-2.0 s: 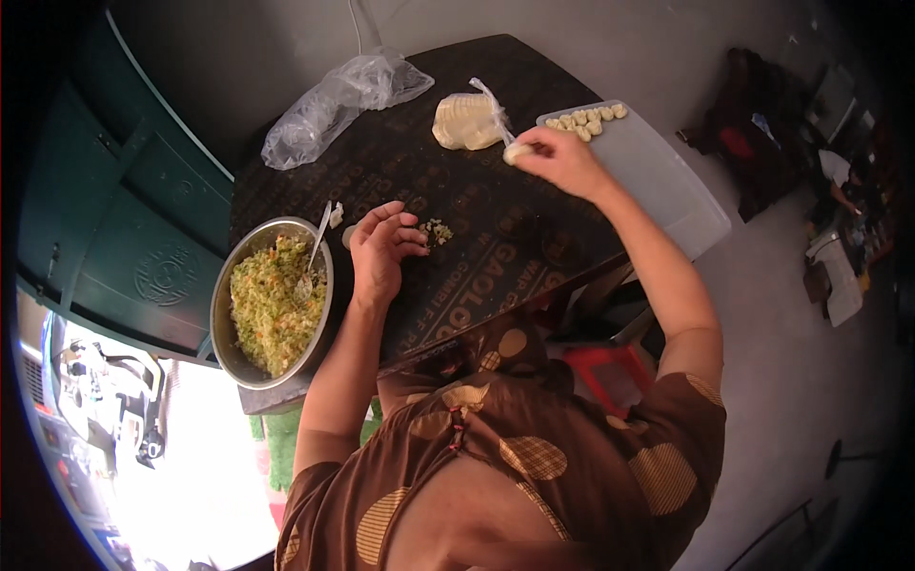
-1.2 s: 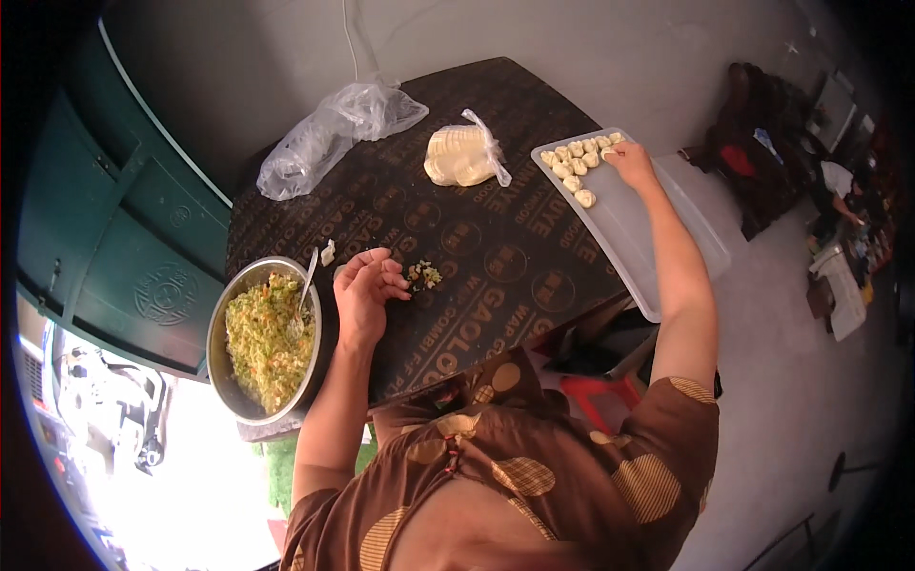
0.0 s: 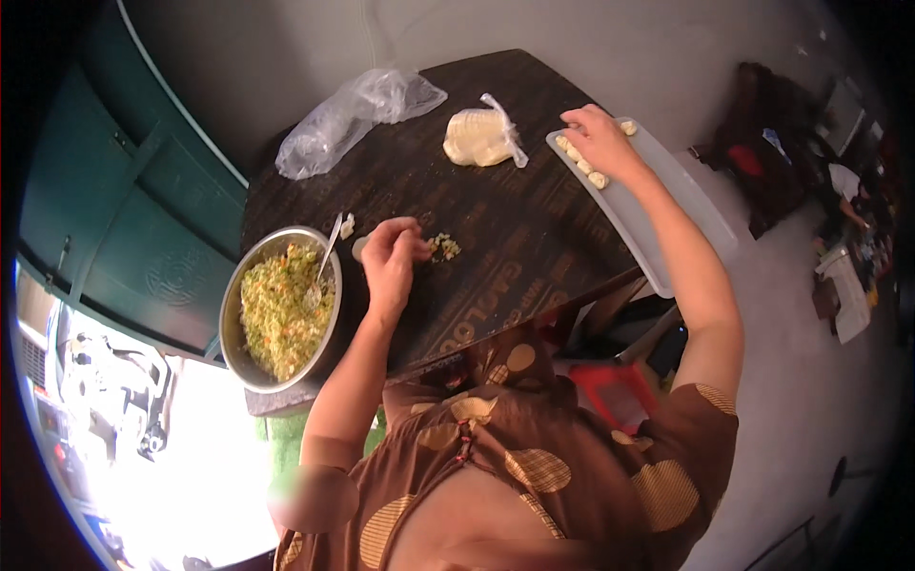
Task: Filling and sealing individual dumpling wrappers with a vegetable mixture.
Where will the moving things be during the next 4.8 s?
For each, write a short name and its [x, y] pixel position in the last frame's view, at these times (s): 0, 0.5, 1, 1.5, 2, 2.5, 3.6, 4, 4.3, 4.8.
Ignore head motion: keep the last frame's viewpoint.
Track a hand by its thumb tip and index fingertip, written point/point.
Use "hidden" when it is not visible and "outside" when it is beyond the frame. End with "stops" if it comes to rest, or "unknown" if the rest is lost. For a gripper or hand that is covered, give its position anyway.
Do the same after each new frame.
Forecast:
left hand: [407, 231]/[414, 224] [430, 223]/[460, 202] [397, 213]/[425, 195] [446, 323]/[397, 287] [469, 259]/[427, 229] [438, 298]/[413, 264] [414, 300]/[416, 290] [414, 300]/[416, 291] [423, 293]/[413, 274] [452, 238]/[437, 219]
right hand: [566, 129]/[566, 118] [427, 189]/[426, 176] [427, 205]/[420, 182] [515, 243]/[534, 195] [473, 246]/[485, 193] [420, 250]/[420, 212] [405, 181]/[408, 155] [401, 231]/[387, 209] [446, 236]/[424, 209] [507, 274]/[505, 209]

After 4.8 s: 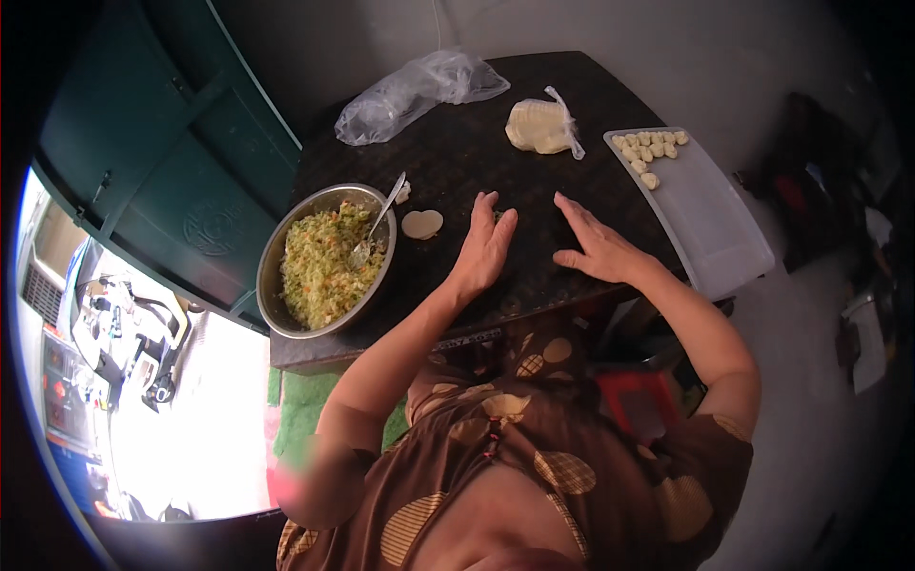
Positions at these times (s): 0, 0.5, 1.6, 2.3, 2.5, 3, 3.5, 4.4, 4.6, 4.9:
round dumpling wrapper: [430, 223] [430, 223] [430, 223] [430, 223] [430, 223] [430, 222] [429, 222] [453, 191] [465, 176] [468, 179]
left hand: [508, 214]/[492, 197] [467, 254]/[465, 236] [456, 265]/[464, 261] [476, 264]/[485, 263] [501, 251]/[505, 241] [501, 253]/[504, 242] [488, 242]/[496, 235] [463, 189]/[454, 168] [443, 186]/[421, 166] [452, 187]/[451, 183]
right hand: [555, 257]/[560, 195] [469, 231]/[465, 177] [387, 174]/[394, 190] [428, 181]/[431, 189] [444, 202]/[445, 202] [434, 215]/[436, 209] [437, 212]/[436, 211] [456, 188]/[460, 187] [471, 173]/[473, 172] [475, 175]/[476, 175]

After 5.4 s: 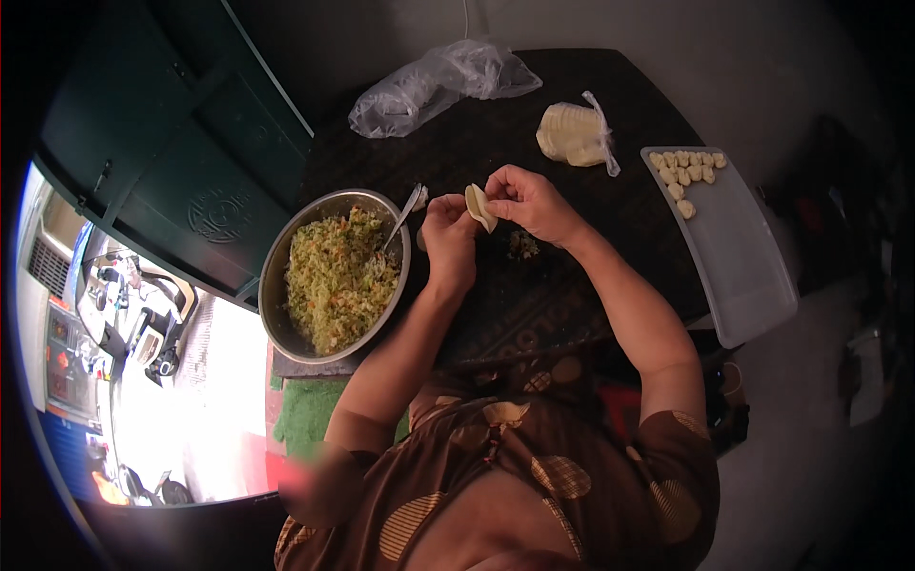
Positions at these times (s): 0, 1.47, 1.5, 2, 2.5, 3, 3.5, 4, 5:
round dumpling wrapper: [480, 207] [475, 200] [477, 199] [488, 195] [489, 207] [487, 210] [497, 217] [507, 218] [500, 204]
left hand: [473, 205]/[468, 199] [464, 206]/[467, 191] [463, 206]/[465, 190] [488, 207]/[474, 182] [467, 201]/[473, 203] [468, 199]/[474, 201] [468, 201]/[474, 204] [492, 211]/[494, 211] [497, 220]/[492, 209]
right hand: [486, 205]/[484, 197] [467, 205]/[470, 201] [475, 200]/[480, 199] [487, 189]/[490, 203] [498, 195]/[496, 206] [496, 208]/[501, 210] [498, 203]/[505, 211] [506, 191]/[517, 204] [509, 188]/[512, 198]

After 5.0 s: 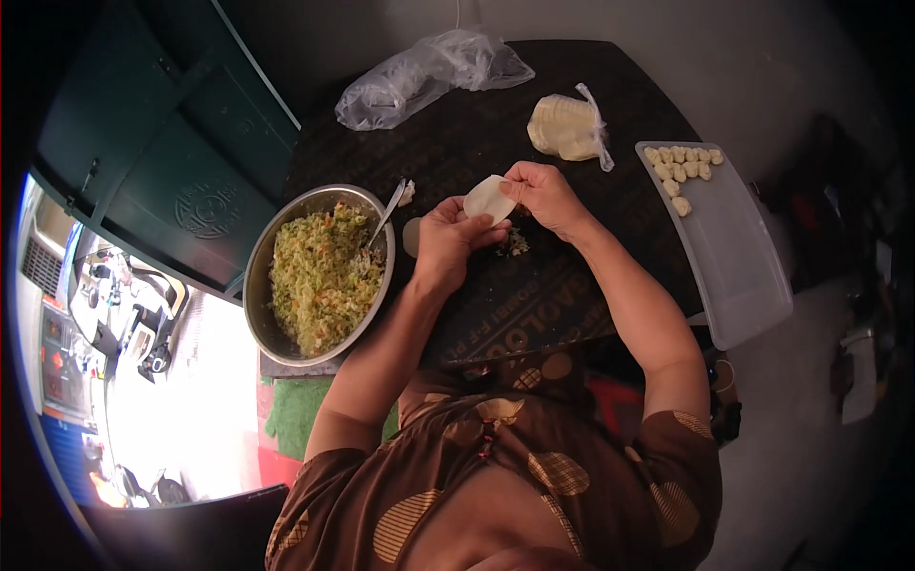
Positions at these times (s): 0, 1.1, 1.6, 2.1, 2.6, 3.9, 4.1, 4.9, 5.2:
round dumpling wrapper: [489, 200] [489, 223] [497, 220] [495, 217] [500, 222] stops
left hand: [486, 215]/[481, 204] [472, 204]/[478, 209] [482, 209]/[485, 209] [476, 205]/[480, 205] [480, 206]/[481, 204] [486, 206]/[488, 209] stops
right hand: [498, 183]/[502, 192] [490, 203]/[496, 211] [493, 196]/[496, 204] [495, 193]/[499, 202] [490, 200]/[493, 208] [490, 190]/[491, 201] [493, 187]/[492, 199] [491, 197]/[493, 207] [488, 195]/[491, 206]

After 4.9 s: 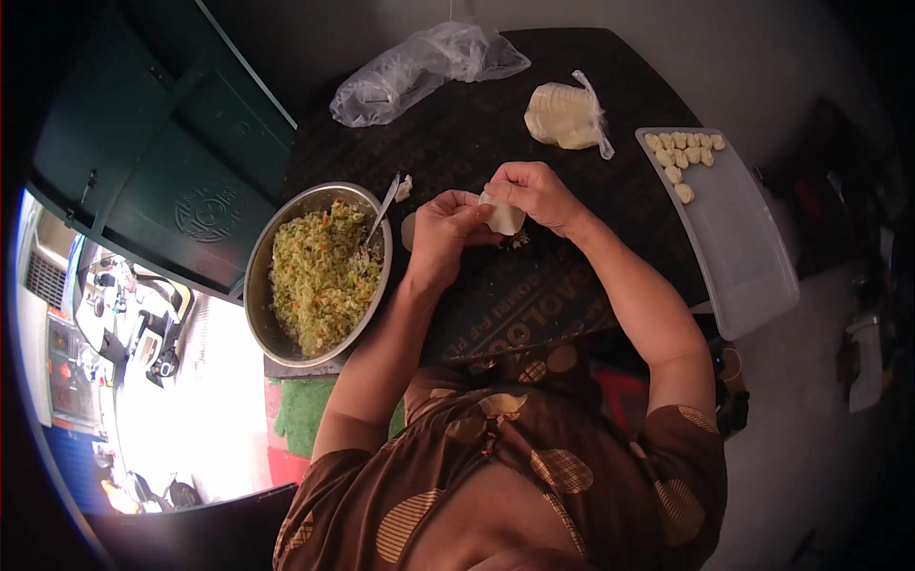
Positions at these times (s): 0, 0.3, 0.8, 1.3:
left hand: [486, 205]/[482, 206] [486, 205]/[486, 208] [470, 195]/[468, 197] [470, 202]/[475, 195]

